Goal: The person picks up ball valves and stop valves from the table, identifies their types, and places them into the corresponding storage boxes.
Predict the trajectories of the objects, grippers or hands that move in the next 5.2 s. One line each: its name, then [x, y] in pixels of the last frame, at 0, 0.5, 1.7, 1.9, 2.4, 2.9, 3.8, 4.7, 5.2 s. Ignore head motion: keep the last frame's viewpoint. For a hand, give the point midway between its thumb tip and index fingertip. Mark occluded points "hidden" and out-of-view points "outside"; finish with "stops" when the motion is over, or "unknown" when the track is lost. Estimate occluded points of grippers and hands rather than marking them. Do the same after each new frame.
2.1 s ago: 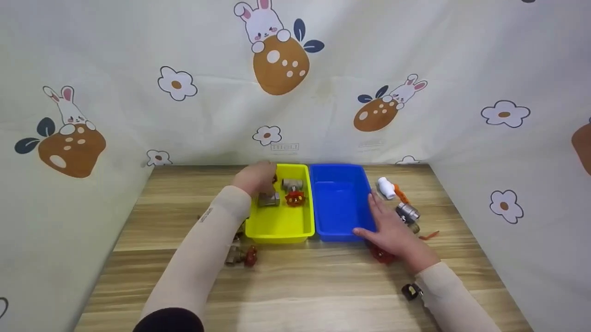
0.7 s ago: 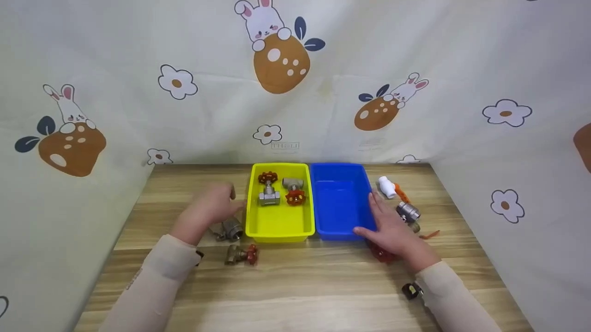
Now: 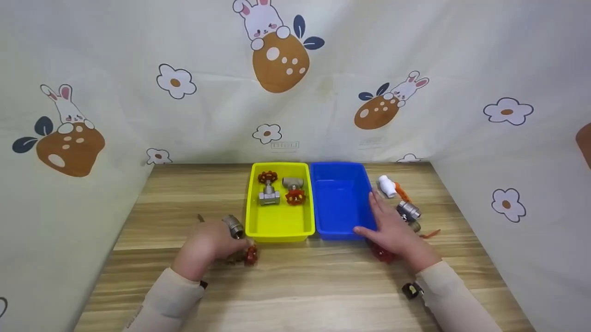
brass stop valve with red handwheel: [243, 255] [245, 255] [239, 264] [237, 265] [248, 250] [254, 235] [265, 214] [287, 205] [291, 205]
left hand: [234, 247] [242, 259] [238, 267] [237, 267] [250, 258] [254, 239] [267, 215] [294, 204] [295, 204]

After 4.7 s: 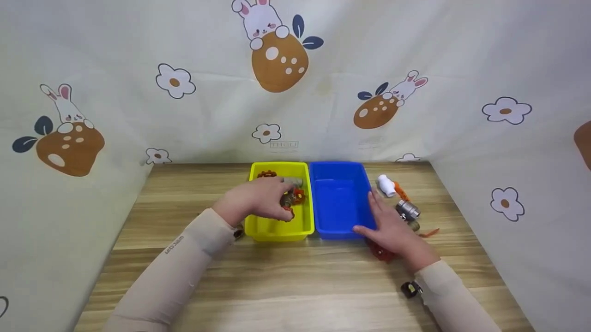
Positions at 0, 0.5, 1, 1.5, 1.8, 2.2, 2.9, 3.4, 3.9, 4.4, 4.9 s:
brass stop valve with red handwheel: [286, 205] [291, 204] [293, 207] [293, 206] [294, 206] [293, 210] [294, 217] stops
left hand: [294, 203] [294, 204] [292, 214] [294, 212] [296, 212] [294, 214] [295, 222] [292, 227] [293, 232] [295, 215] [270, 193]

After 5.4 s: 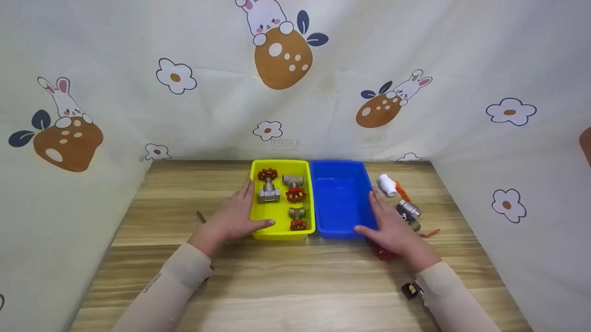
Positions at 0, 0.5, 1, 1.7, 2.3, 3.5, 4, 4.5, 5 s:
white plastic stop valve with red handwheel: [382, 251] [382, 251] [382, 251] [382, 251] [382, 251] [386, 243] [385, 239] stops
right hand: [359, 211] [360, 212] [359, 211] [360, 212] [363, 208] [379, 233] [374, 238] stops

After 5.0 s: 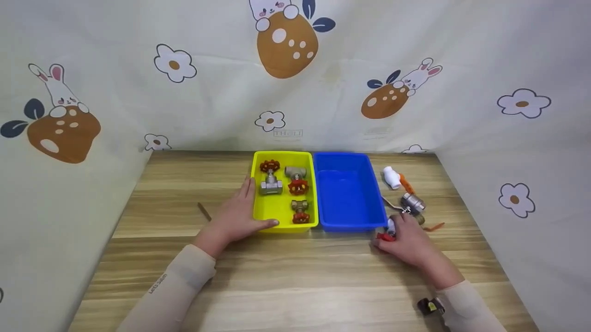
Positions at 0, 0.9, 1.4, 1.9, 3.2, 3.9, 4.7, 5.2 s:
white plastic stop valve with red handwheel: [389, 231] [403, 228] [398, 219] [380, 210] [323, 197] [302, 196] [283, 195] [276, 193]
right hand: [377, 233] [392, 230] [384, 219] [368, 209] [310, 197] [287, 197] [272, 199] [267, 195]

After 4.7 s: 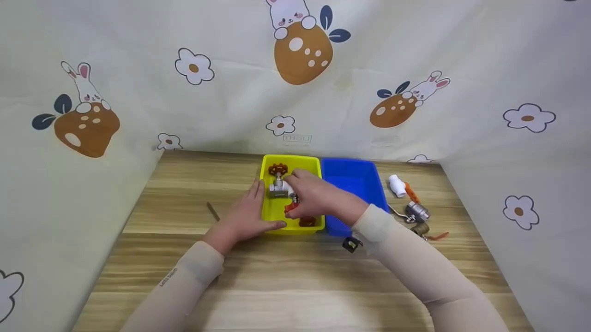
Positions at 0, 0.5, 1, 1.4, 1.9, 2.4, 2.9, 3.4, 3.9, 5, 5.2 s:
white plastic stop valve with red handwheel: [292, 197] [286, 194] [286, 196] [284, 200] [283, 206] stops
right hand: [280, 201] [276, 197] [275, 197] [274, 204] [276, 213] [277, 214] [275, 214] stops

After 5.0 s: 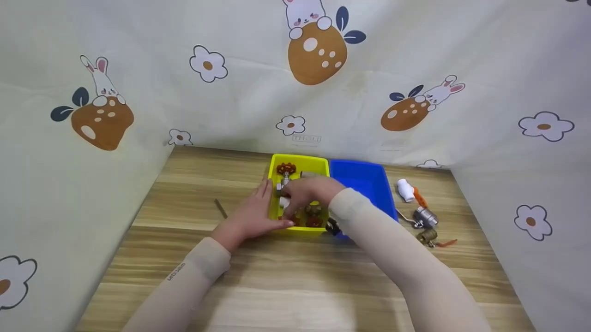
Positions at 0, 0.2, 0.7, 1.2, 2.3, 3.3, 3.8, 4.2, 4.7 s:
right hand: [280, 213] [279, 210] [296, 194] [344, 187] [408, 184] [401, 200] stops

